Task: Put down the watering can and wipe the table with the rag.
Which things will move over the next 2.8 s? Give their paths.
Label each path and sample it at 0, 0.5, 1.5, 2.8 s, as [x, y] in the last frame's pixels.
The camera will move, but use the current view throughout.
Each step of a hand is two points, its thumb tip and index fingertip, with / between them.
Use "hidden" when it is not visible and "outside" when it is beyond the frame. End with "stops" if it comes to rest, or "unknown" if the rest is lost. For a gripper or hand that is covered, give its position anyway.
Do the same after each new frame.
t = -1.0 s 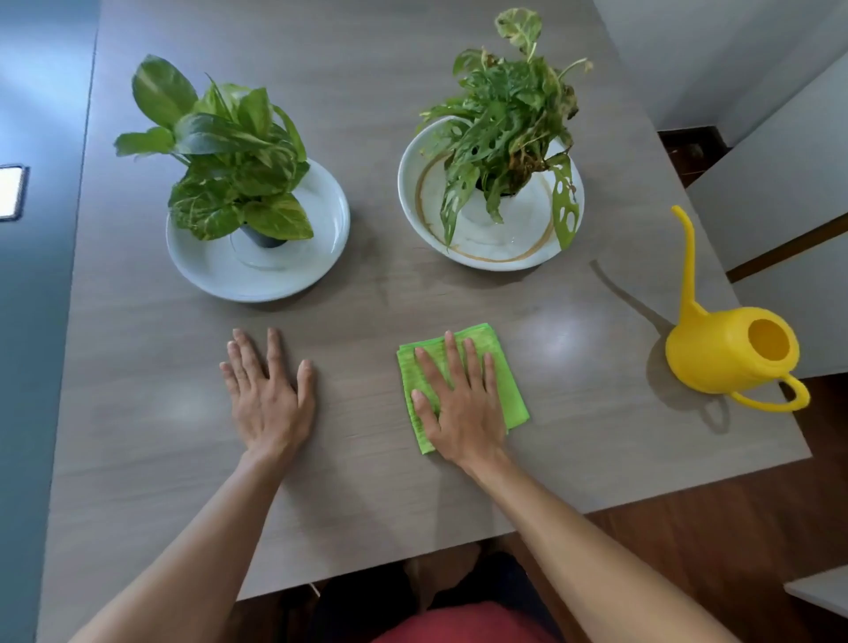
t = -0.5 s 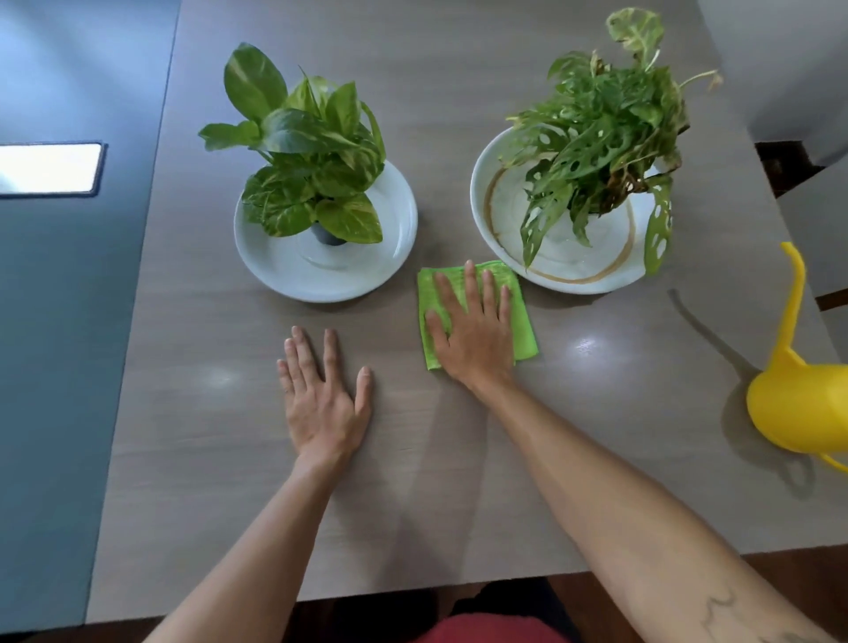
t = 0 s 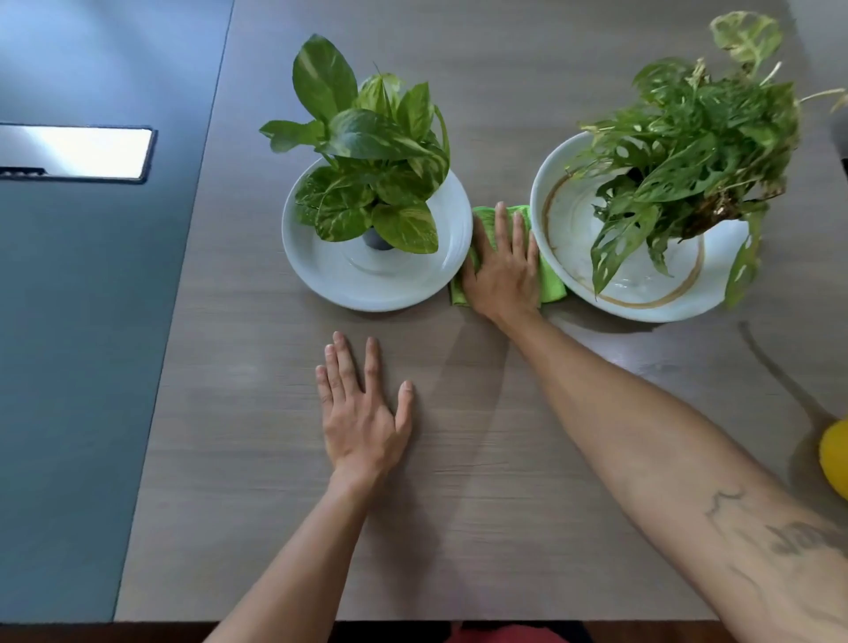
green cleaning rag: [507, 256] [507, 299] [541, 405] [376, 374]
left hand: [402, 384]/[364, 343] [401, 383]/[363, 342] [307, 419]/[274, 383] [160, 487]/[132, 456]
right hand: [466, 254]/[481, 216] [467, 296]/[479, 259] [496, 405]/[505, 360] [331, 386]/[331, 340]

